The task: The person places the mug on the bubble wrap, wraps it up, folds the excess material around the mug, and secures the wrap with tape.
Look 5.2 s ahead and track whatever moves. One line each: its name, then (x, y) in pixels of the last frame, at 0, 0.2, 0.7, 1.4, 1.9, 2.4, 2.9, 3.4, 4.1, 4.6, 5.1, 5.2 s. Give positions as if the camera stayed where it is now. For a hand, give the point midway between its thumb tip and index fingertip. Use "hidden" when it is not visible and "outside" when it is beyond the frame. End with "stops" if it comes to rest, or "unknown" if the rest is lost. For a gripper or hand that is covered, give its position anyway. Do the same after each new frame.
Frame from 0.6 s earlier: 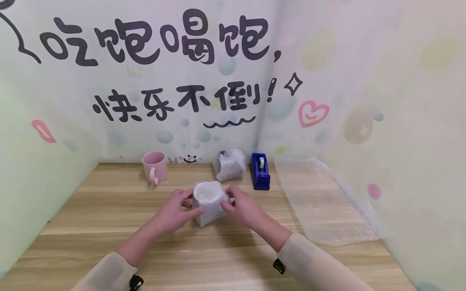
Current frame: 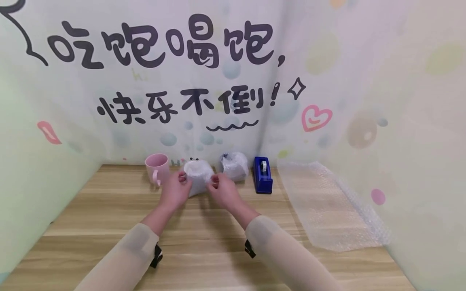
bubble-wrapped white mug: (198, 177) (200, 170) (203, 167) stops
pink mug: (157, 168) (157, 168) (157, 168) (157, 168) (157, 168) (157, 168) (157, 168) (157, 168) (157, 168) (160, 170) (185, 174) (192, 176)
bubble wrap sheet: (331, 205) (331, 205) (331, 205) (331, 202) (325, 193) (232, 220) (224, 241) stops
left hand: (188, 177) (191, 173) (195, 175) (190, 205) (190, 201) (188, 190) (189, 238) (190, 237) (153, 159) (153, 161) unknown
right hand: (210, 180) (209, 177) (216, 176) (315, 219) (297, 200) (255, 244) (256, 233) stops

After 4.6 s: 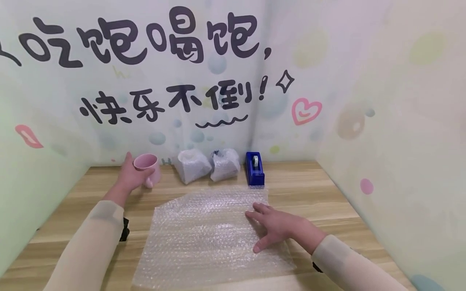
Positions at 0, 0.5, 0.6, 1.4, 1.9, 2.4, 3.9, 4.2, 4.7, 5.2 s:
pink mug: (148, 170) (172, 174) (179, 175) (221, 210) stops
bubble wrap sheet: (213, 238) (213, 238) (213, 238) (213, 238) (213, 238) (217, 239) (208, 242) (209, 242) (224, 243) (231, 241)

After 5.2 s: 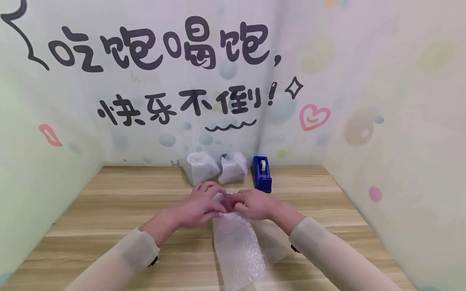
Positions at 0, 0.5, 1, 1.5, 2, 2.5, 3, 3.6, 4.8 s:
bubble wrap sheet: (239, 241) (241, 239) (236, 231) (237, 231) (227, 218) (229, 216) (227, 216) (227, 219) (229, 219)
left hand: (223, 215) (225, 214) (225, 214) (228, 208) (224, 207) (221, 200) (219, 200) (222, 206) (220, 199)
right hand: (235, 207) (230, 196) (237, 276) (237, 260) (220, 199) (225, 193) (229, 217) (226, 216) (235, 205)

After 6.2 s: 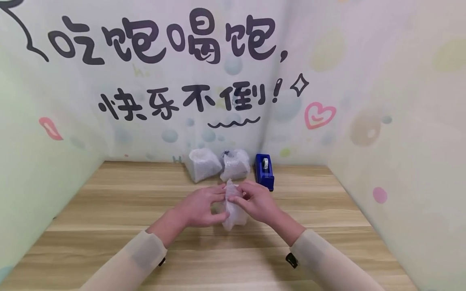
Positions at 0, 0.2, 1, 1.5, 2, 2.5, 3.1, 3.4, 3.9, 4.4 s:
right hand: (233, 200) (235, 198) (233, 209) (233, 209) (234, 209) (252, 178) (270, 175) (266, 171) (267, 168) (267, 174)

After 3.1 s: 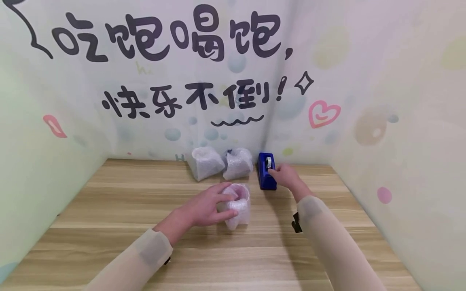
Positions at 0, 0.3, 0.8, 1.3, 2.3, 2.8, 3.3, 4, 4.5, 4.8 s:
strip of clear tape: hidden hidden hidden (270, 168) (271, 175) (269, 196) (268, 193) (268, 189) (268, 189) (268, 194)
right hand: (273, 174) (269, 170) (270, 167) (270, 173) (274, 187) (269, 213) unknown

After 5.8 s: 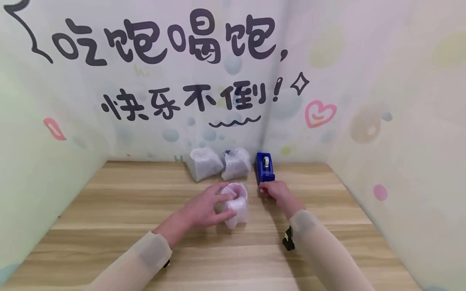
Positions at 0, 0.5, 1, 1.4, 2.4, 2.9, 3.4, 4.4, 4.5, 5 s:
pink mug: (235, 203) (235, 202) (234, 203) (236, 203) (237, 205) (237, 205) (236, 205) (231, 202) (230, 200) (222, 183)
bubble wrap sheet: (235, 207) (235, 206) (235, 206) (236, 207) (237, 208) (237, 209) (236, 209) (231, 205) (230, 202) (222, 186)
strip of clear tape: (262, 192) (258, 187) (245, 194) (235, 182) (234, 186) (232, 191) (233, 195) hidden hidden hidden
left hand: (234, 205) (234, 205) (233, 204) (232, 201) (237, 203) (237, 204) (236, 204) (221, 196) (219, 195) (215, 180)
right hand: (260, 187) (258, 180) (246, 187) (233, 174) (231, 176) (233, 181) (230, 187) (243, 208) (242, 201) (235, 181)

